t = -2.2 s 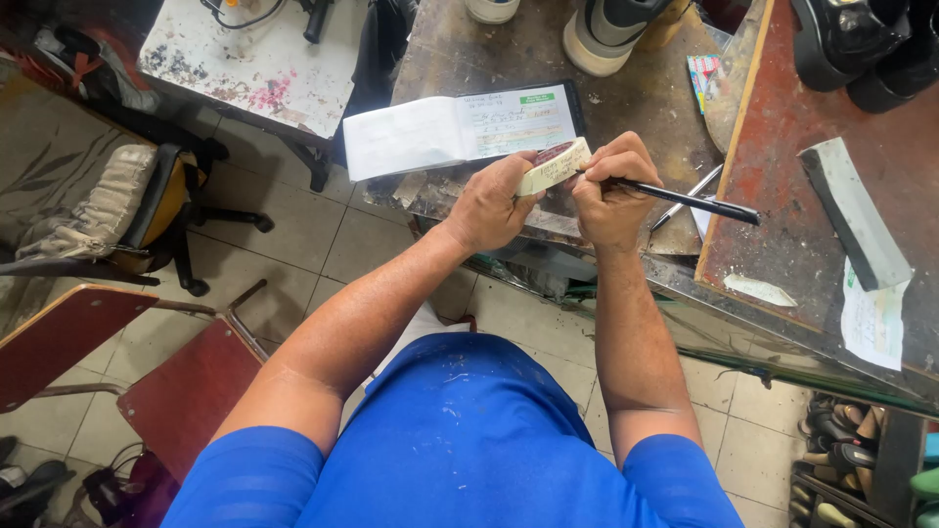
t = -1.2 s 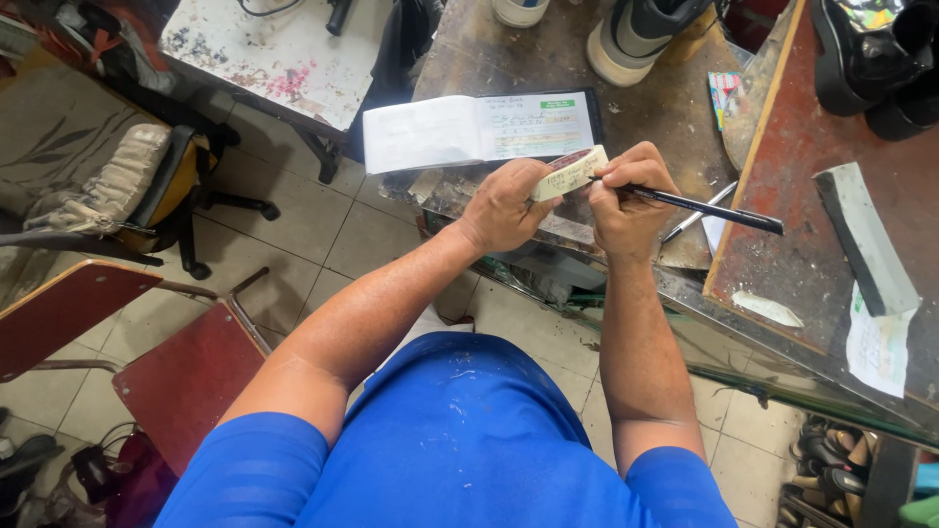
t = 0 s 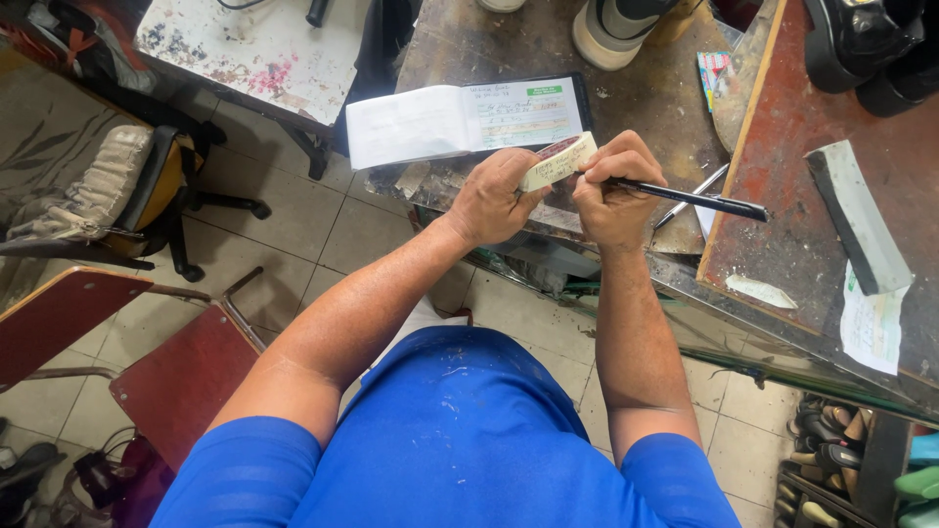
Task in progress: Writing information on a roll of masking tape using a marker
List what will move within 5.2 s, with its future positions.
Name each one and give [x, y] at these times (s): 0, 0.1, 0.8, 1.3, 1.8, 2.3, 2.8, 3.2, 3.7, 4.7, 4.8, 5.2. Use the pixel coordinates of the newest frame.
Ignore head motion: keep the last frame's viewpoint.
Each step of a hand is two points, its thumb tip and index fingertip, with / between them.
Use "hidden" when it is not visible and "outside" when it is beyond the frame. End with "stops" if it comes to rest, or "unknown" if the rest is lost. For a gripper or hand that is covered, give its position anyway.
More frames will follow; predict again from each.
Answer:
black marker pen: [685, 195] [686, 198] [698, 182] [694, 180] [695, 182] [696, 177] [706, 191] [687, 216] [683, 193] stops
right hand: [584, 173]/[591, 182] [588, 169]/[594, 179] [586, 165]/[604, 176] [583, 167]/[601, 176] [583, 173]/[601, 180] [582, 171]/[600, 177] [597, 186]/[614, 187] [598, 201]/[612, 205] [600, 183]/[615, 187] [597, 187]/[610, 185] [596, 188]/[610, 187] [597, 192]/[611, 193]

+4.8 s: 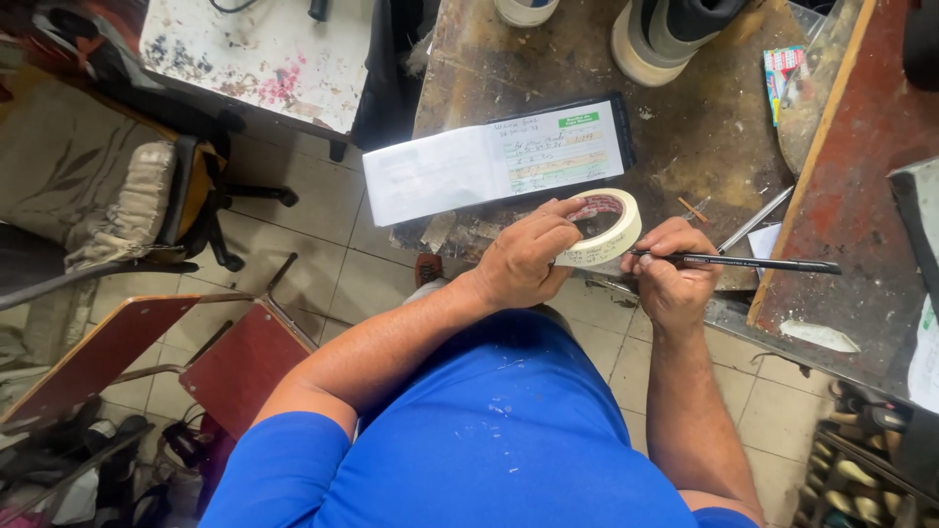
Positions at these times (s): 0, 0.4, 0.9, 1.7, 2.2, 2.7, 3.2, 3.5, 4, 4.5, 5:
black marker pen: [741, 261] [745, 263] [745, 267] [741, 267] [713, 285] [703, 284] stops
right hand: [638, 255]/[653, 253] [640, 258]/[655, 259] [638, 257]/[654, 259] [638, 255]/[654, 257] [685, 240]/[686, 225] [641, 243]/[671, 223] stops

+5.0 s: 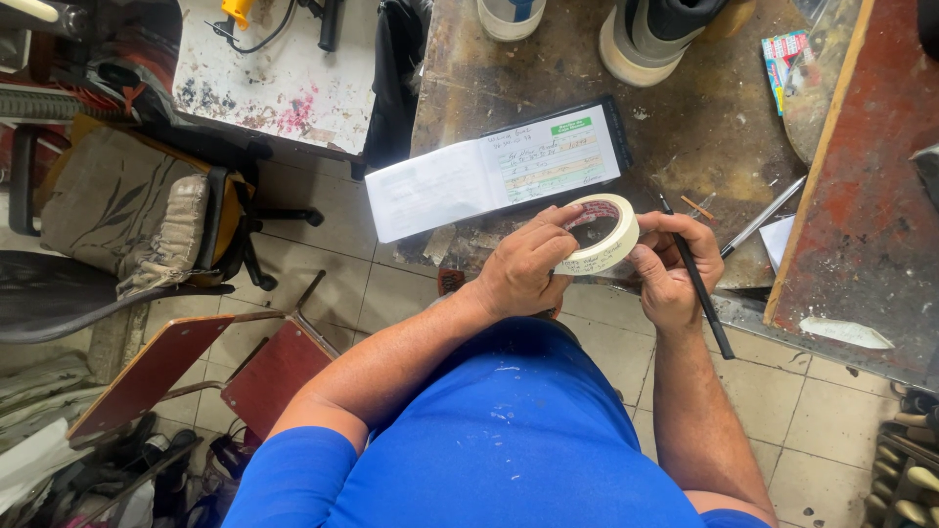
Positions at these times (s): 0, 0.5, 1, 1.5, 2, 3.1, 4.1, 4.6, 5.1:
roll of cream masking tape: [597, 233] [598, 233] [595, 236] [592, 240] [593, 238] [584, 231] [581, 231] [582, 231] [576, 239]
black marker pen: [697, 280] [698, 280] [798, 387] outside hidden [739, 275] [726, 280] [726, 281] [735, 242]
left hand: [579, 261]/[578, 254] [578, 260]/[578, 255] [557, 256]/[566, 260] [561, 259]/[564, 263] [558, 262]/[564, 258] [571, 255]/[564, 249] [571, 255]/[562, 250] [570, 255]/[561, 250] [581, 276]/[568, 247]
right hand: [634, 244]/[663, 221] [636, 243]/[664, 220] [727, 310]/[705, 285] outside outside [607, 243]/[624, 255] [609, 245]/[616, 260] [613, 238]/[623, 254] [620, 254]/[640, 256]

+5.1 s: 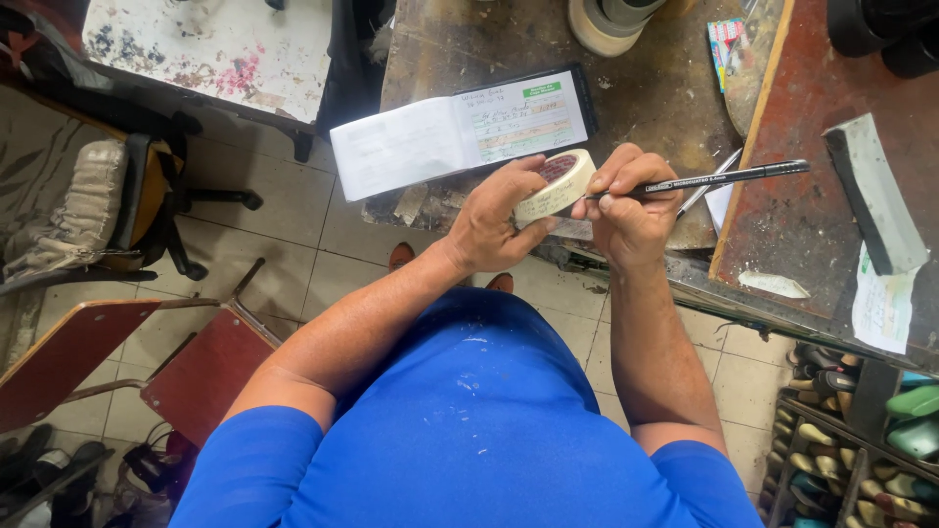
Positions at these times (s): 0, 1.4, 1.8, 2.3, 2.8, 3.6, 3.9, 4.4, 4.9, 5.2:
roll of cream masking tape: [556, 183] [556, 186] [547, 190] [547, 190] [547, 189] [548, 188] [553, 192] [554, 200] [558, 209] [557, 208]
black marker pen: [704, 179] [707, 213] [701, 193] [692, 199] [694, 195] [700, 194] [712, 194] [708, 223] stops
left hand: [560, 220]/[549, 191] [547, 206]/[550, 172] [546, 201]/[545, 168] [545, 199]/[546, 167] [545, 197]/[546, 164] [546, 198]/[546, 163] [546, 202]/[549, 170] [541, 205]/[552, 175] [543, 215]/[553, 196] [542, 215]/[551, 195]
right hand: [599, 196]/[617, 198] [586, 196]/[599, 202] [579, 195]/[587, 202] [575, 196]/[579, 205] [582, 192]/[586, 198] [585, 185]/[594, 192] [592, 208]/[598, 212] [587, 214]/[595, 215] [591, 236]/[602, 236] [587, 235]/[597, 235]

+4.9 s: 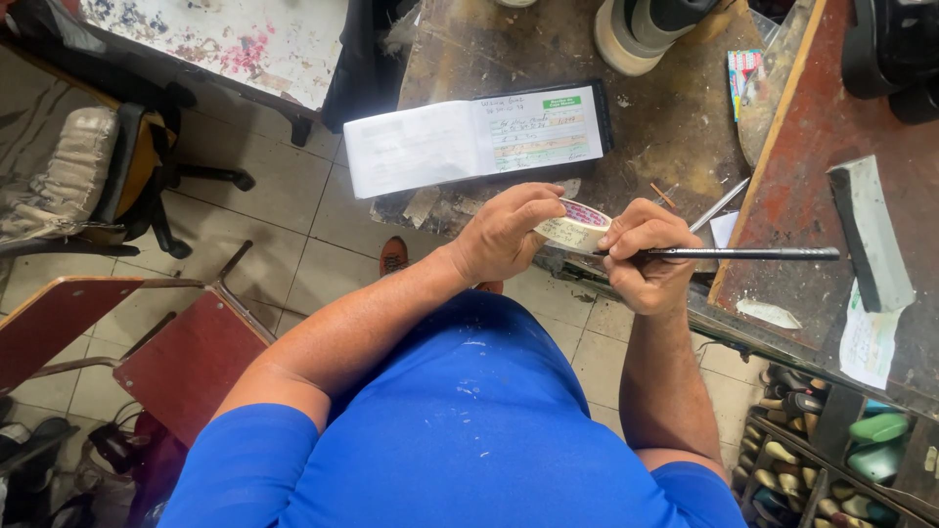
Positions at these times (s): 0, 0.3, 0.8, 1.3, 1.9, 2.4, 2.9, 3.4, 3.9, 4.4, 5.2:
roll of cream masking tape: [572, 226] [572, 225] [571, 224] [572, 224] [562, 203] [562, 204] [563, 205] [563, 204] [564, 202] [563, 203] [572, 196]
black marker pen: [722, 252] [719, 249] [717, 247] [718, 247] [711, 231] [704, 233] [709, 235] [710, 230] [714, 224] [711, 224] [707, 235]
left hand: [557, 230]/[568, 213] [556, 231]/[567, 212] [558, 230]/[567, 212] [558, 228]/[568, 209] [553, 205]/[559, 182] [554, 208]/[560, 182] [555, 207]/[559, 183] [554, 207]/[560, 183] [556, 207]/[560, 182] [555, 209]/[559, 184] [567, 223]/[567, 194]
right hand: [603, 255]/[615, 257] [600, 254]/[610, 256] [600, 253]/[612, 252] [600, 251]/[611, 251] [593, 215]/[602, 223] [592, 215]/[597, 223] [593, 218]/[601, 225] [598, 214]/[606, 221] [603, 207]/[611, 216] [600, 203]/[609, 211] [594, 206]/[606, 214]

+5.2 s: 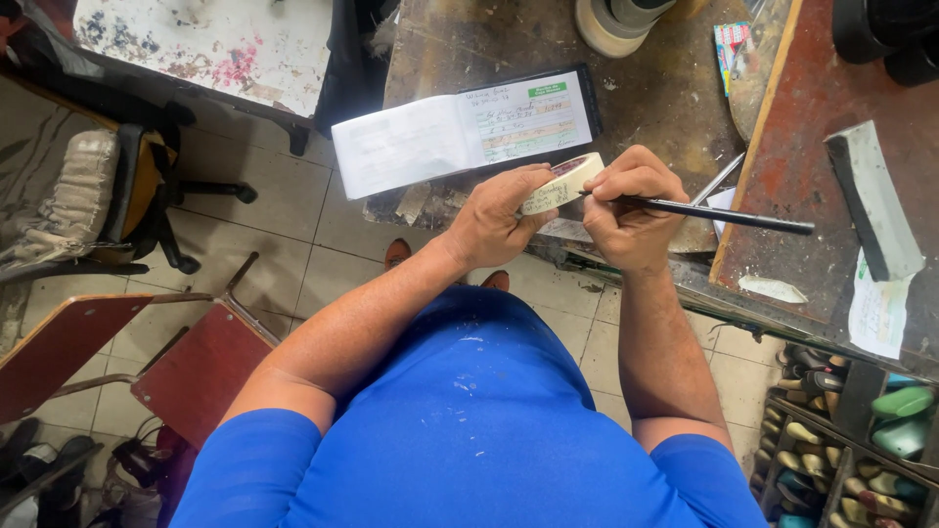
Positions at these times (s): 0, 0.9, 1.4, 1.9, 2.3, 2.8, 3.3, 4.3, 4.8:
black marker pen: [701, 211] [700, 214] [703, 212] [707, 214] [706, 213] [706, 179] [706, 214] [683, 222] [689, 220]
right hand: [586, 190]/[598, 198] [585, 188]/[596, 200] [590, 187]/[600, 199] [592, 185]/[604, 196] [589, 190]/[604, 201] [589, 211]/[609, 210] [592, 192]/[606, 199] [580, 188]/[588, 196] [586, 184]/[593, 193]

